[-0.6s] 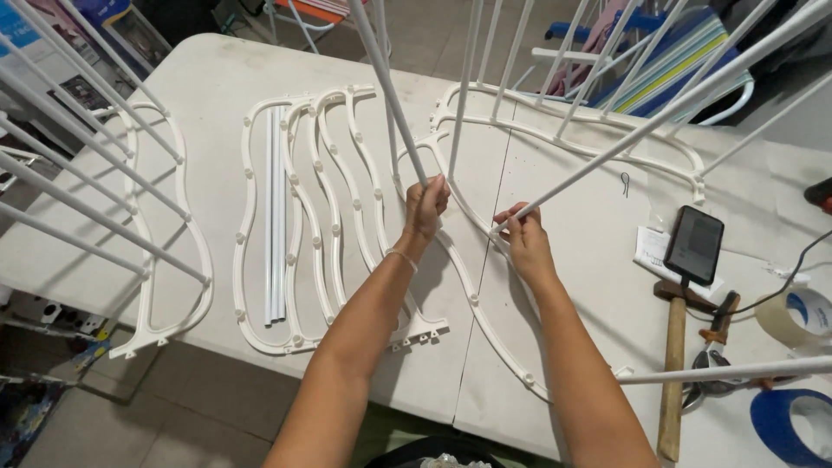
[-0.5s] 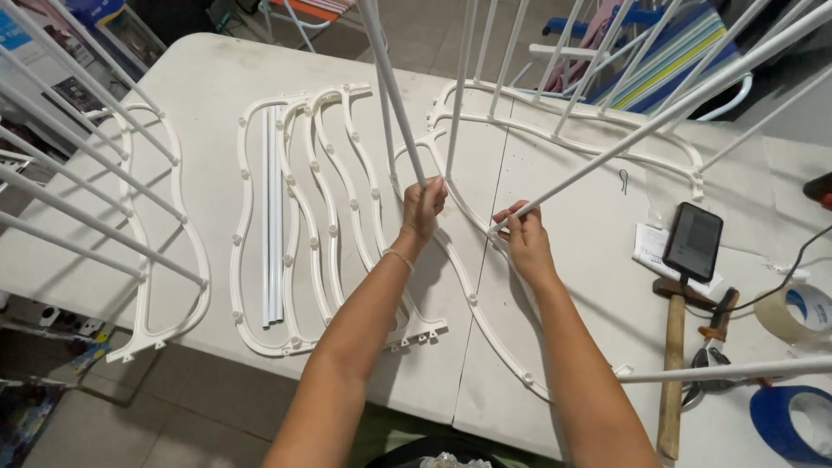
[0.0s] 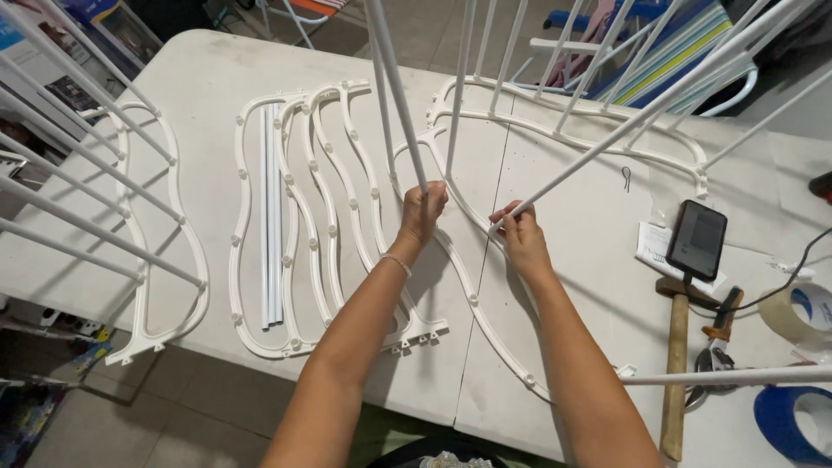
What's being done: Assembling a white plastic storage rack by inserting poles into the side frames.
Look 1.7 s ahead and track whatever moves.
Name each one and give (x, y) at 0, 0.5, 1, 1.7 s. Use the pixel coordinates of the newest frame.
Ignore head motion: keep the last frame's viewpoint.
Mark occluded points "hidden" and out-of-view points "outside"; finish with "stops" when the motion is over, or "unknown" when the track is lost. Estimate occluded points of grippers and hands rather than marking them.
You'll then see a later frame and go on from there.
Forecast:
long white pole: (400, 97) (448, 93) (457, 92) (411, 81)
long white pole: (646, 114) (552, 105) (599, 95) (551, 90)

